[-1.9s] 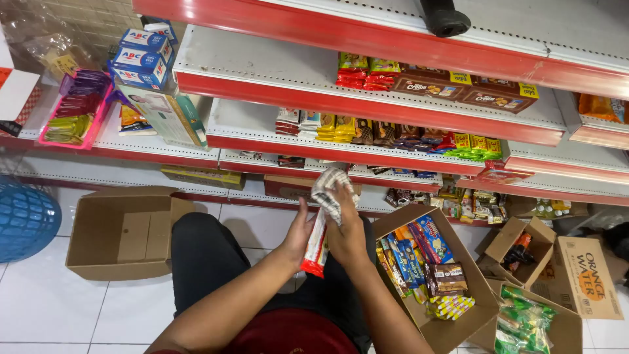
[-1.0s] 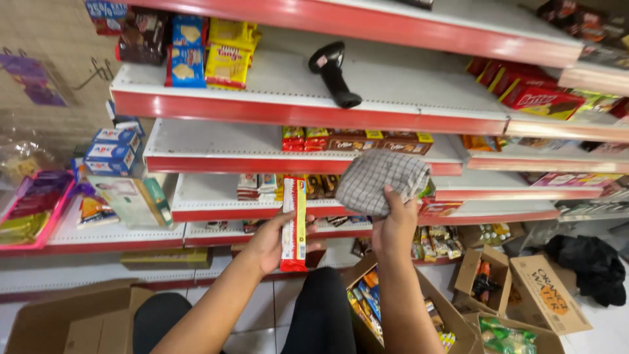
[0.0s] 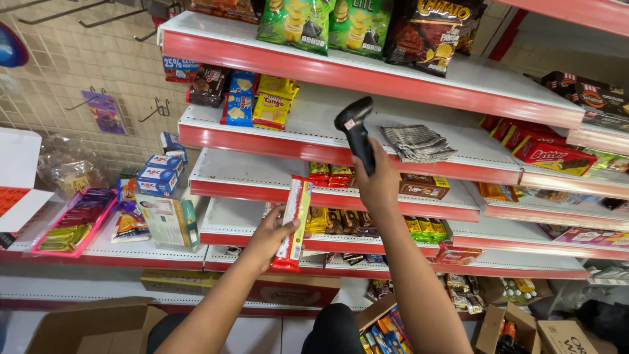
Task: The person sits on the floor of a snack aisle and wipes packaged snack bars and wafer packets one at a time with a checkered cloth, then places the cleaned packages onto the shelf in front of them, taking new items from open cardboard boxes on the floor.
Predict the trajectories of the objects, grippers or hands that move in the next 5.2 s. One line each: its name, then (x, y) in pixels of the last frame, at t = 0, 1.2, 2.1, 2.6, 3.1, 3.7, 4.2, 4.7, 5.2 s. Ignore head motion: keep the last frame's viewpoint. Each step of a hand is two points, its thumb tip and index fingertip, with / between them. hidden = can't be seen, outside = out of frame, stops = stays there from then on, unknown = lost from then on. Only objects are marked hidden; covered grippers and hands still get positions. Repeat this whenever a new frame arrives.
black barcode scanner: (357, 131) (318, 231) (360, 117) stops
red snack bar packet: (293, 223) (278, 199) (299, 204) (303, 174) hidden hidden hidden hidden hidden
left hand: (298, 222)/(295, 209) (268, 188)/(285, 186) (301, 217)/(294, 195) (302, 169)/(292, 161) (310, 145)/(298, 138) (309, 146)/(300, 143) (305, 162)/(302, 165) (342, 319)/(337, 290) (354, 342)/(352, 341)
right hand: (354, 159)/(370, 138) (333, 261)/(324, 228) (355, 136)/(366, 125) (334, 245)/(338, 233) (331, 283)/(336, 272) (323, 306)/(333, 297) (324, 309)/(336, 298) (347, 331)/(351, 320) outside

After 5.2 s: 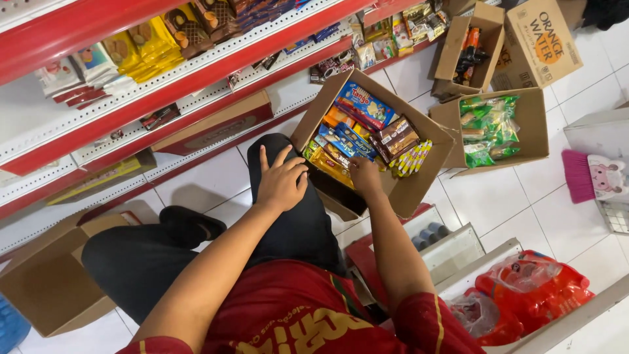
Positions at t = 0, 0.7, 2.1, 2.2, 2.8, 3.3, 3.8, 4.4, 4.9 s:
checkered cloth: outside outside outside outside outside (251, 157) (188, 180) (241, 184) (179, 184)
brown cream wafer packet: hidden hidden (172, 220) (178, 215) (199, 174) (185, 194) (222, 206) (187, 179) (224, 214)
left hand: (304, 175)/(304, 171) (301, 175)/(303, 173) (187, 234)/(180, 203) (186, 225)/(187, 198) (202, 190)/(208, 147) (185, 209)/(178, 160) (194, 188)/(207, 163) (171, 180)/(170, 157) (156, 188)/(212, 162)
right hand: (350, 164)/(350, 159) (337, 164)/(346, 154) outside outside outside (271, 146)/(264, 129) (224, 196)/(183, 179) (254, 167)/(247, 152) (205, 206)/(171, 182)

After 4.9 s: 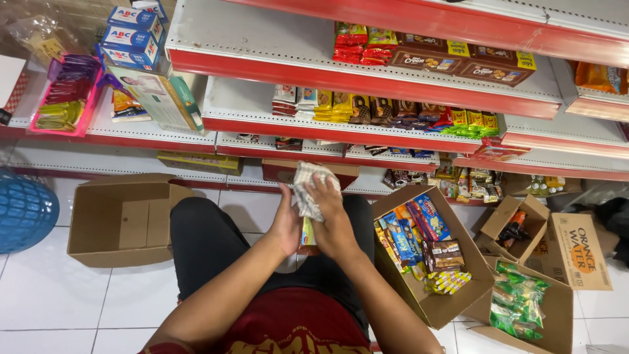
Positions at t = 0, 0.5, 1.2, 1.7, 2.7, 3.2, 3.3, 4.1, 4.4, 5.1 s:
checkered cloth: (313, 189) (322, 225) outside outside stops
black barcode scanner: outside outside outside outside (365, 115) outside outside outside stops
brown cream wafer packet: (309, 228) (297, 181) (329, 132) (330, 107) (310, 82) (300, 73) (301, 69) (306, 62) (299, 63) (303, 84)
left hand: (279, 183)/(319, 187) (293, 169)/(305, 163) (339, 128)/(341, 104) (332, 93)/(336, 74) (306, 86)/(317, 80) (297, 83)/(295, 53) (301, 79)/(298, 55) (305, 67)/(294, 44) (297, 74)/(290, 53) (294, 82)/(300, 70)
right hand: (310, 213)/(304, 184) (332, 207)/(326, 201) (558, 11)/outside outside (371, 150)/(367, 109) outside outside (316, 93)/(316, 81) (311, 95)/(310, 91) (317, 95)/(315, 51)

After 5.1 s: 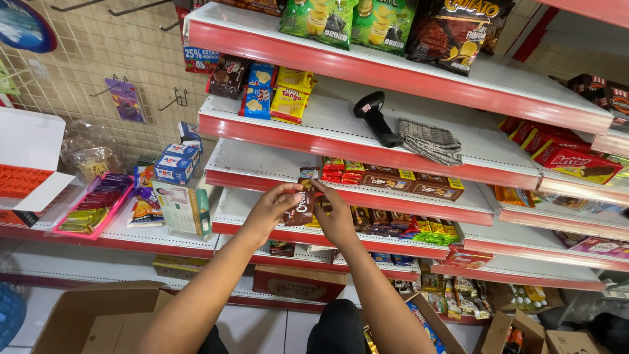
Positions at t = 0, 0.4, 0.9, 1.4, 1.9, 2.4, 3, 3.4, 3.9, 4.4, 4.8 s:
brown cream wafer packet: (303, 199) (309, 205) (309, 203) (300, 176) (305, 168) (312, 165) (312, 162) (313, 163) (314, 162) (320, 173) (320, 173)
left hand: (297, 197)/(301, 190) (308, 210)/(301, 196) (307, 207)/(300, 203) (302, 170)/(294, 158) (302, 169)/(300, 160) (310, 168)/(302, 154) (310, 167)/(304, 154) (310, 168)/(305, 155) (309, 164)/(304, 153) (305, 209)/(298, 183) (309, 229)/(309, 204)
right hand: (312, 207)/(312, 179) (311, 213)/(320, 181) (331, 204)/(323, 197) (344, 229)/(347, 219) (334, 212)/(353, 190) (327, 213)/(355, 189) (327, 212)/(355, 187) (327, 214)/(355, 187) (328, 215)/(356, 187) (332, 224)/(353, 193) (373, 301)/(397, 285)

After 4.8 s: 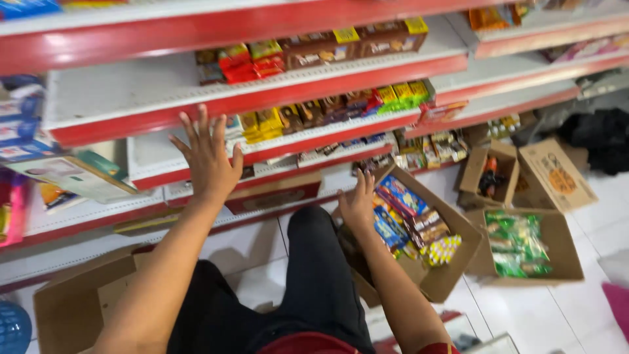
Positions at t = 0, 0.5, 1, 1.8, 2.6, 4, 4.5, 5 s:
checkered cloth: hidden hidden hidden hidden hidden (320, 191) (254, 259) (306, 236)
brown cream wafer packet: hidden hidden hidden (376, 221) (226, 258) (262, 257) (274, 284) (261, 263)
left hand: (239, 146)/(224, 117) (344, 234)/(345, 217) (350, 225)/(348, 226) (330, 219)/(329, 219) (237, 262)/(217, 237) (266, 279)/(256, 237) (244, 263)/(261, 253) (253, 252)/(257, 234)
right hand: (339, 193)/(359, 169) (380, 249)/(382, 247) (374, 245)/(378, 239) (385, 224)/(388, 228) (252, 243)/(250, 224) (324, 184)/(324, 178) (274, 279)/(252, 257) (315, 233)/(312, 223)

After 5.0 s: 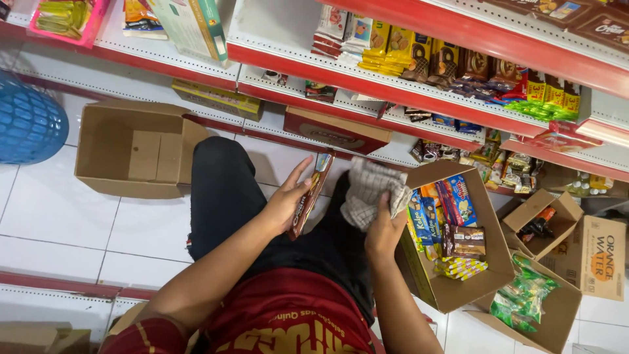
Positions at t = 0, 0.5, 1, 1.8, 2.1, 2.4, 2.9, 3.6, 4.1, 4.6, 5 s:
checkered cloth: (374, 193) (297, 205) (277, 104) (240, 19) stops
black barcode scanner: outside outside outside outside outside outside outside outside outside outside (296, 161)
brown cream wafer packet: (311, 194) (289, 165) (244, 167) (267, 175) (289, 179) (287, 186) (274, 176) (272, 163) (264, 173) (239, 168) (248, 166)
left hand: (309, 180)/(317, 164) (261, 147)/(306, 145) (228, 151)/(238, 139) (266, 167)/(266, 146) (289, 173)/(293, 156) (286, 175)/(290, 161) (273, 176)/(277, 152) (273, 176)/(265, 144) (248, 169)/(271, 155) (223, 165)/(245, 149) (236, 167)/(253, 146)
right hand: (382, 195)/(382, 183) (312, 227)/(299, 200) (286, 109)/(293, 88) (335, 55)/(332, 67) outside outside (294, 35)/outside outside outside (308, 54)/(310, 32) (301, 187)/(297, 153)

